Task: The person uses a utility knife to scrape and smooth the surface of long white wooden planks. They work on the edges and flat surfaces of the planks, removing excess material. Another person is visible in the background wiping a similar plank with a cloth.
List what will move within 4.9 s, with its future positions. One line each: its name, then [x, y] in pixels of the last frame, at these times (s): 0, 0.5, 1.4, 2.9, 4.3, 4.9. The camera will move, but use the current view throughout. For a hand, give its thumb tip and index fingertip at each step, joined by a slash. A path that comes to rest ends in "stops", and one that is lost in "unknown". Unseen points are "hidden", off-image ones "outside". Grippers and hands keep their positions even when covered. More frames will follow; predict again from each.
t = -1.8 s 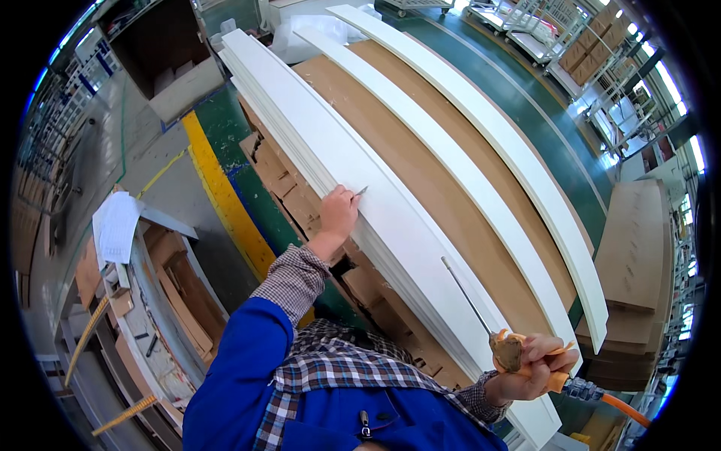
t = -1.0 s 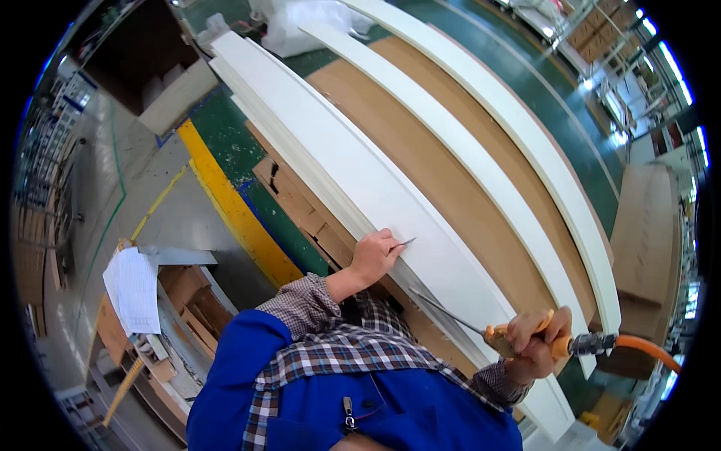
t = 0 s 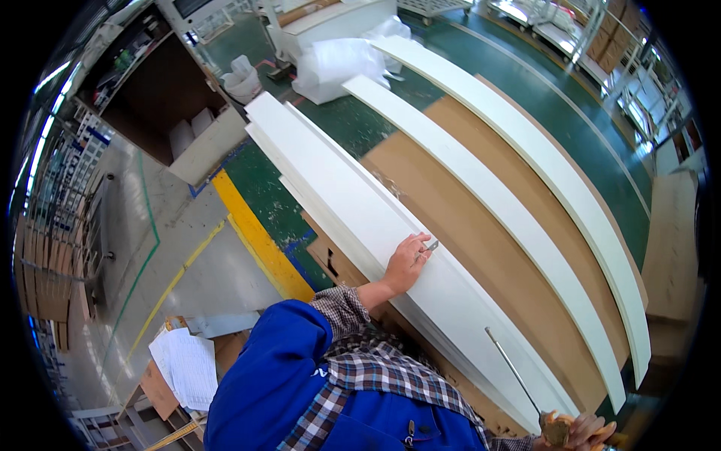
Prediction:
small metal utility knife blade: [431, 245] [320, 151] [238, 124] hidden hidden [536, 398]
orange air blow gun: [558, 428] [416, 270] [417, 258] [444, 370] outside outside
left hand: [429, 253]/[425, 255] [317, 158]/[316, 153] [245, 119]/[246, 125] [251, 119]/[247, 113] [459, 264]/[475, 258] [538, 392]/[551, 392]
right hand: [583, 442]/[592, 440] [471, 290]/[477, 274] [454, 330]/[491, 279] [487, 382]/[507, 390] unknown

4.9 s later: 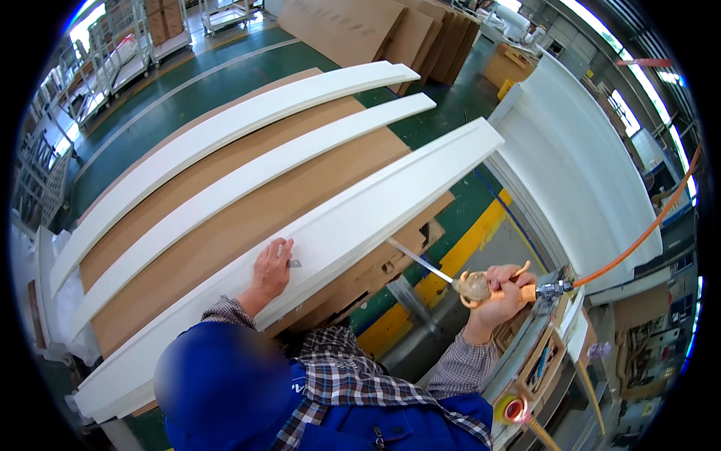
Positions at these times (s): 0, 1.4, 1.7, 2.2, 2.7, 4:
small metal utility knife blade: [294, 263] [343, 192] [341, 191] [344, 189] [347, 187] [341, 202]
orange air blow gun: [477, 289] [543, 170] [522, 155] [538, 153] [540, 132] [555, 81]
long white wooden plank: [225, 186] [225, 186] [225, 186] [225, 186] [225, 186] [293, 164]
left hand: [287, 260]/[291, 242] [354, 191]/[345, 194] [353, 192]/[342, 194] [343, 182]/[341, 180] [346, 186]/[344, 187] [340, 198]/[340, 201]
right hand: [506, 280]/[521, 281] [559, 136]/[564, 137] [542, 121]/[548, 120] [550, 124]/[556, 123] [552, 103]/[558, 103] [384, 119]/[386, 124]

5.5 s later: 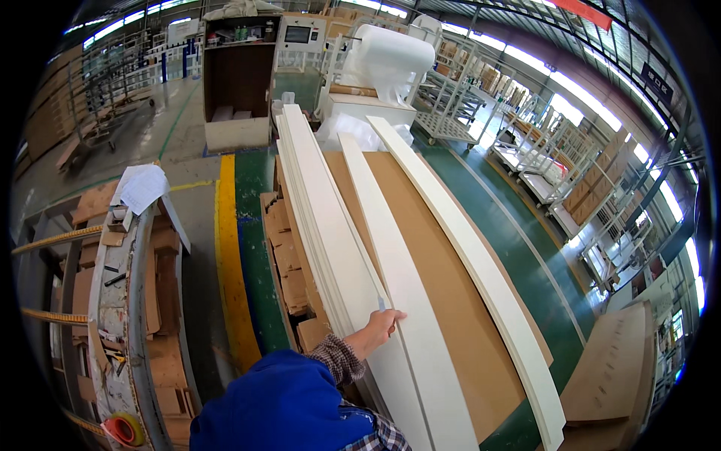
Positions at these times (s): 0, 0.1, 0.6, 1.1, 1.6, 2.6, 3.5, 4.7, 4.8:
small metal utility knife blade: [381, 304] [375, 304] [342, 295] [324, 301] [278, 278] outside outside [456, 419] [460, 424]
long white wooden plank: [394, 265] [390, 262] [362, 250] [365, 307] [393, 402] [438, 435] stops
left hand: [404, 313]/[396, 316] [399, 314]/[392, 316] [367, 302]/[358, 304] [346, 305]/[343, 307] [296, 286]/[282, 294] outside [420, 401]/[415, 386] [421, 374]/[415, 364] [420, 374]/[415, 364]
right hand: outside outside [480, 448]/[474, 440] outside outside outside outside [453, 432]/[453, 432] [458, 437]/[457, 436]

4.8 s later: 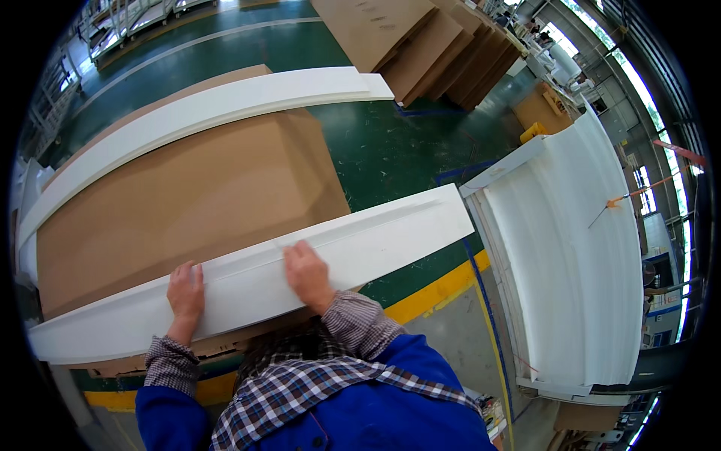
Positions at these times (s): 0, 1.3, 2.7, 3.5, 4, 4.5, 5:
small metal utility knife blade: [278, 246] [437, 203] [418, 207] [360, 227] [396, 218] [441, 206] [342, 228]
left hand: [199, 267]/[191, 264] [200, 270]/[195, 271] [200, 273]/[194, 274] [200, 274]/[195, 274] [199, 275]/[194, 274] [199, 275]/[195, 275] [216, 265]/[204, 260]
right hand: [295, 255]/[295, 255] [436, 211]/[436, 216] [426, 210]/[426, 211] [366, 234]/[367, 238] [412, 225]/[411, 223] [442, 215]/[442, 215] [347, 239]/[347, 241]

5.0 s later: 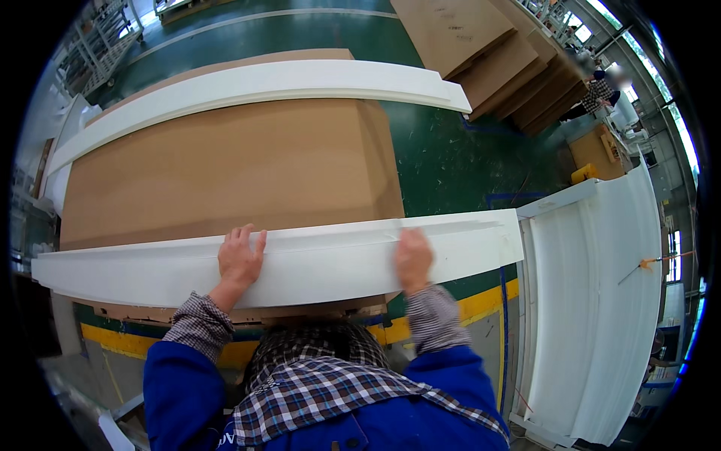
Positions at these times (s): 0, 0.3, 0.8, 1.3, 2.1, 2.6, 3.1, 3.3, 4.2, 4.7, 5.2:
small metal utility knife blade: [400, 225] [298, 229] [446, 219] [332, 229] [349, 275] [368, 252] [473, 211] [408, 218] [378, 213] [361, 145] [299, 113]
left hand: [262, 235]/[250, 227] [269, 221]/[256, 202] [214, 248]/[200, 232] [202, 245]/[191, 232] [189, 247]/[181, 236] [197, 247]/[188, 236] [211, 244]/[199, 233] [221, 243]/[205, 229] [209, 172]/[199, 159] [332, 135]/[333, 114] [303, 134]/[298, 142]
right hand: [403, 237]/[401, 239] [315, 238]/[317, 241] [445, 226]/[444, 228] [341, 238]/[341, 239] [381, 278]/[377, 270] [379, 268]/[376, 262] [472, 216]/[472, 218] [411, 228]/[410, 231] [376, 226]/[376, 223] [356, 156]/[361, 156] [300, 128]/[306, 126]

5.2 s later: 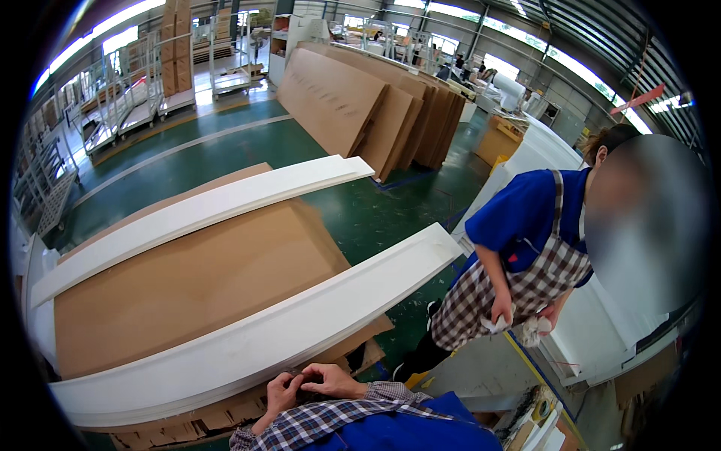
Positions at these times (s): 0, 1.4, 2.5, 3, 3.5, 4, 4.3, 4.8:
small metal utility knife blade: [295, 373] [292, 374] [309, 353] [324, 351] [333, 340] [331, 342] [330, 335] [357, 271]
long white wooden plank: [265, 336] [265, 336] [265, 336] [265, 336] [265, 336] [257, 348] [253, 353] [240, 361]
left hand: [300, 377]/[298, 379] [287, 392]/[281, 386] [244, 392]/[226, 352] [241, 391]/[226, 351] [255, 386]/[242, 344] [271, 379]/[253, 336] [238, 359]/[215, 336] [174, 353]/[163, 350]
right hand: [304, 386]/[302, 377] [303, 382]/[301, 376] [317, 363]/[317, 358] [328, 361]/[328, 356] [337, 352]/[338, 346] [336, 353]/[338, 347] [337, 344]/[337, 338] [365, 280]/[364, 276]

